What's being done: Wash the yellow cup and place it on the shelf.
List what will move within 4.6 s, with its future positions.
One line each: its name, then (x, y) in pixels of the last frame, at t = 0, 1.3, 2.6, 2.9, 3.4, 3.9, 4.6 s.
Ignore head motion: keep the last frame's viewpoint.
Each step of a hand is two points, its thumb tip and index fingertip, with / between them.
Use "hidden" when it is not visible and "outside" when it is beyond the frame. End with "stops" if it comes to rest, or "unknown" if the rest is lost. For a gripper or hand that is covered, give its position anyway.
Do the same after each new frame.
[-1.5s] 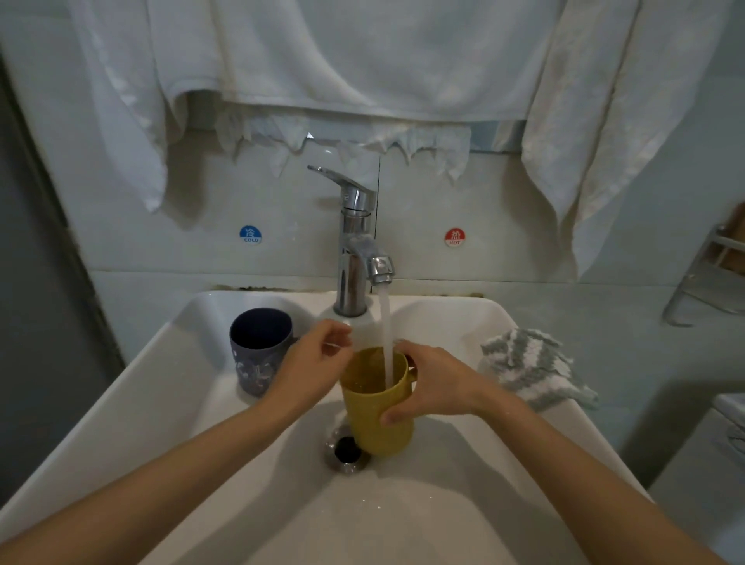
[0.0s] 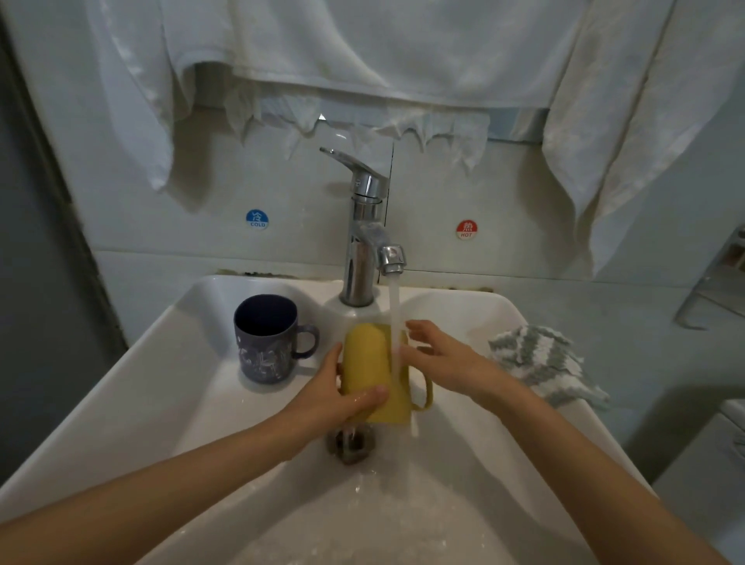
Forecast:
yellow cup: (377, 374) (385, 379) (368, 364) (368, 357) (378, 394) (372, 388) (355, 423)
grey and white striped cloth: (545, 366) (545, 366) (545, 366) (545, 366) (545, 366) (540, 359) (352, 371)
left hand: (388, 382)/(347, 335) (350, 222)/(319, 140) (390, 350)/(365, 310) (383, 345)/(359, 300) (401, 385)/(373, 334) (390, 389)/(364, 331) (364, 386)/(357, 353)
right hand: (386, 344)/(396, 317) (375, 385)/(381, 324) (356, 379)/(369, 295) (362, 370)/(370, 279) (400, 381)/(388, 323) (510, 347)/(494, 335) (338, 371)/(311, 340)

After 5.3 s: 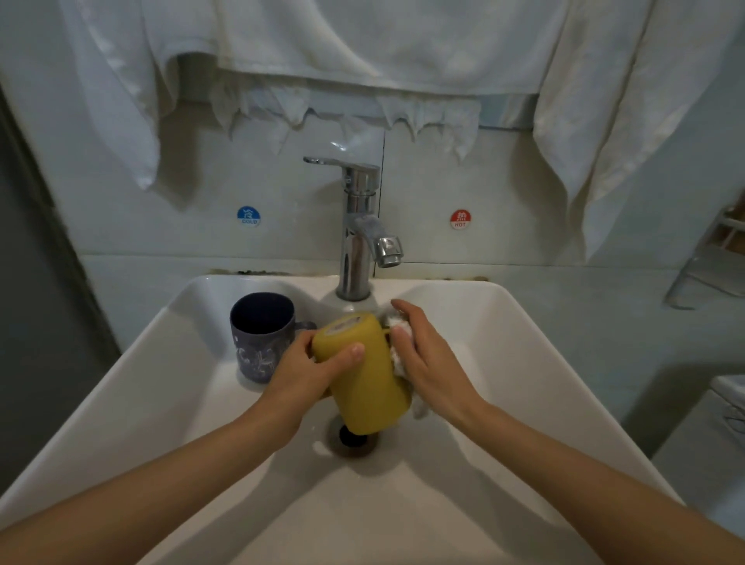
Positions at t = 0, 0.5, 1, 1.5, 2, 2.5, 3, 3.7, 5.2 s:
yellow cup: (363, 373) (375, 373) (379, 362) (375, 354) (366, 361) (362, 357) (368, 335) (361, 348) (364, 343)
grey and white striped cloth: (404, 355) (407, 332) (419, 338) (437, 322) (375, 343) (372, 344) (435, 371) (388, 334) (424, 355)
left hand: (364, 348)/(343, 325) (366, 352)/(361, 325) (368, 348)/(355, 316) (380, 371)/(347, 316) (387, 391)/(358, 324) (384, 389)/(351, 321) (382, 382)/(351, 302) (378, 381)/(343, 314) (368, 358)/(332, 326)
right hand: (392, 325)/(387, 300) (393, 314)/(397, 333) (415, 309)/(404, 314) (454, 280)/(433, 278) (362, 348)/(352, 331) (357, 357)/(343, 338) (409, 305)/(397, 313) (363, 338)/(366, 317) (412, 299)/(406, 297)

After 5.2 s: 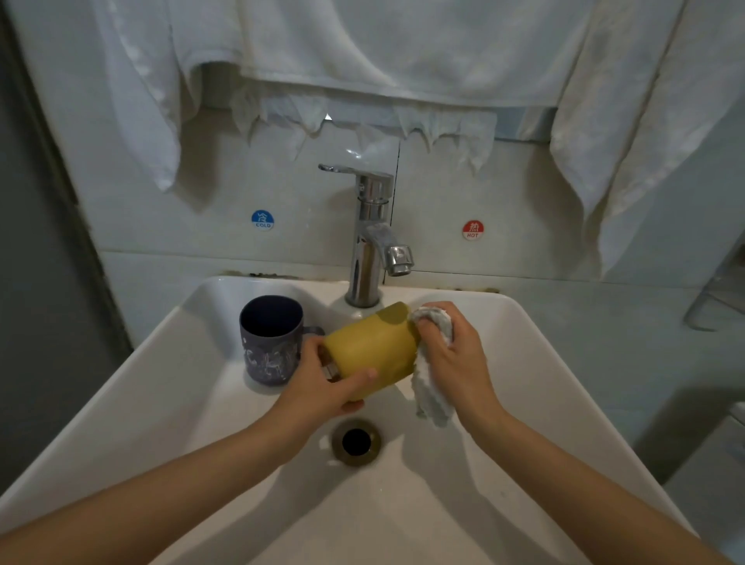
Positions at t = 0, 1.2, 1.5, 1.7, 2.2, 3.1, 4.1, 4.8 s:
yellow cup: (370, 351) (369, 357) (378, 355) (370, 354) (364, 356) (383, 354) (353, 345) (381, 347)
grey and white striped cloth: (431, 367) (414, 354) (435, 369) (427, 365) (386, 337) (426, 325) (381, 352) (452, 359)
left hand: (374, 366)/(339, 332) (382, 390)/(344, 326) (392, 392)/(350, 319) (370, 355)/(353, 333) (386, 392)/(354, 317) (390, 395)/(358, 316) (385, 384)/(333, 330) (383, 384)/(346, 319)
right hand: (420, 309)/(415, 306) (392, 326)/(387, 303) (425, 308)/(424, 293) (414, 314)/(421, 292) (372, 335)/(369, 294) (412, 312)/(405, 302) (349, 359)/(366, 326) (436, 293)/(434, 300)

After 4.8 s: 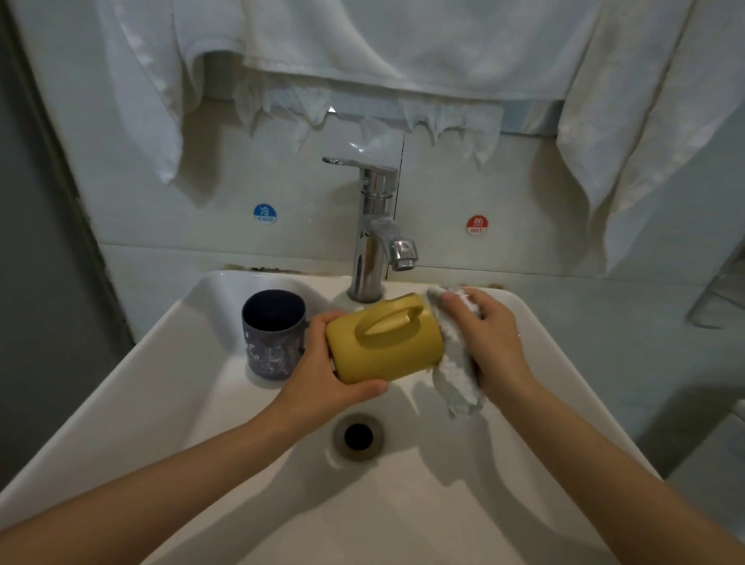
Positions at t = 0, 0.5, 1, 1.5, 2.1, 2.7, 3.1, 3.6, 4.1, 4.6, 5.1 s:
yellow cup: (384, 341) (382, 355) (374, 339) (382, 348) (382, 343) (374, 347) (355, 356) (366, 349) (379, 356) (351, 374) (351, 361)
grey and white striped cloth: (455, 354) (466, 379) (453, 350) (449, 348) (448, 344) (439, 359) (409, 358) (423, 354) (435, 344) (361, 335) (373, 325)
left hand: (386, 378)/(349, 313) (387, 403)/(365, 318) (379, 386)/(351, 303) (376, 392)/(368, 308) (378, 387)/(366, 300) (383, 346)/(347, 269) (350, 309)/(348, 321) (365, 319)/(342, 304) (364, 325)/(358, 328) (351, 328)/(378, 359) (345, 324)/(374, 366)
right hand: (439, 287)/(437, 295) (421, 335)/(424, 347) (416, 342)/(412, 327) (437, 306)/(403, 324) (441, 299)/(398, 314) (409, 318)/(385, 327) (368, 356)/(378, 341) (398, 311)/(382, 337) (412, 298)/(414, 322) (342, 377)/(350, 316) (353, 365)/(363, 308)

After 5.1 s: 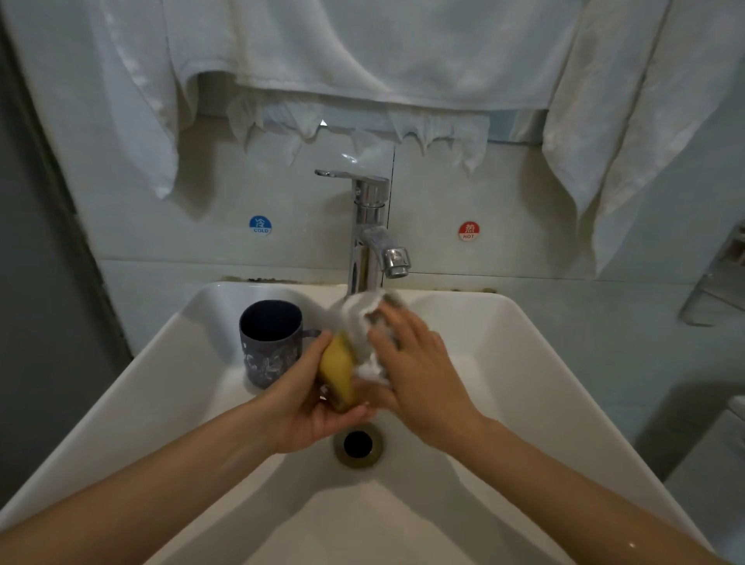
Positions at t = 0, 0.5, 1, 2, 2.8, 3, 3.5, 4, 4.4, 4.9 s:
yellow cup: (348, 368) (370, 350) (370, 343) (354, 374) (369, 374) (375, 362) (368, 352) (367, 414) (365, 415) (414, 393)
grey and white striped cloth: (369, 332) (430, 363) (434, 359) (408, 380) (434, 366) (438, 365) (430, 361) (431, 396) (475, 352) (526, 370)
left hand: (342, 332)/(371, 373) (370, 353)/(343, 311) (379, 336)/(348, 302) (345, 337)/(361, 369) (348, 333)/(363, 365) (355, 326)/(351, 323) (335, 313)/(334, 315) (373, 341)/(374, 342) (340, 353)/(356, 357) (388, 338)/(401, 336)
right hand: (350, 372)/(359, 316) (415, 301)/(400, 324) (419, 309)/(394, 333) (368, 411)/(379, 379) (385, 372)/(392, 346) (394, 344)/(390, 338) (391, 326)/(397, 329) (409, 433)/(402, 401) (455, 351)/(451, 317) (536, 341)/(542, 335)

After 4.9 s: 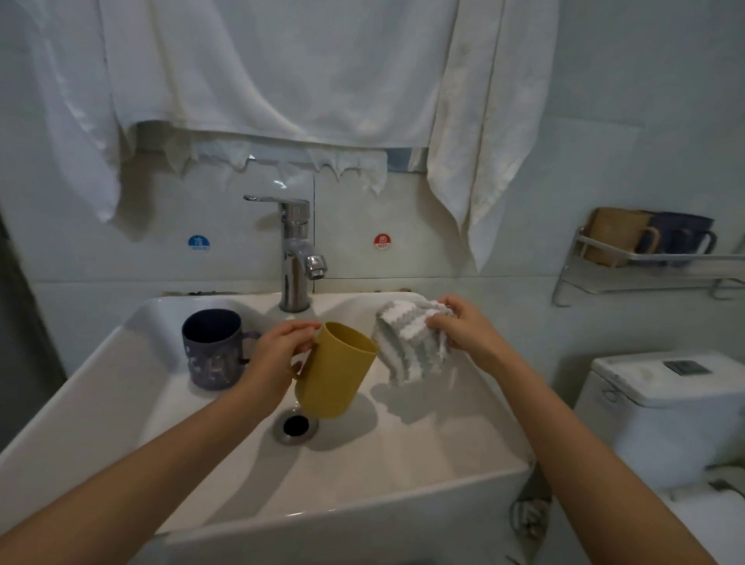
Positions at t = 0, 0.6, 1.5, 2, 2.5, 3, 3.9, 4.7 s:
yellow cup: (335, 370) (333, 376) (327, 357) (346, 368) (349, 346) (432, 259) outside outside
grey and white striped cloth: (411, 338) (440, 332) (443, 335) (443, 335) (443, 335) (443, 335) (443, 335) hidden
left hand: (312, 328)/(323, 325) (308, 341)/(321, 336) (292, 330)/(302, 321) (303, 339)/(320, 337) (344, 359)/(330, 326) (431, 273)/(405, 237) outside/(726, 234) outside
right hand: (429, 322)/(431, 316) (440, 304)/(458, 324) (380, 312)/(382, 306) (337, 367)/(360, 309) (341, 363)/(368, 306) (424, 266)/(443, 237) outside outside

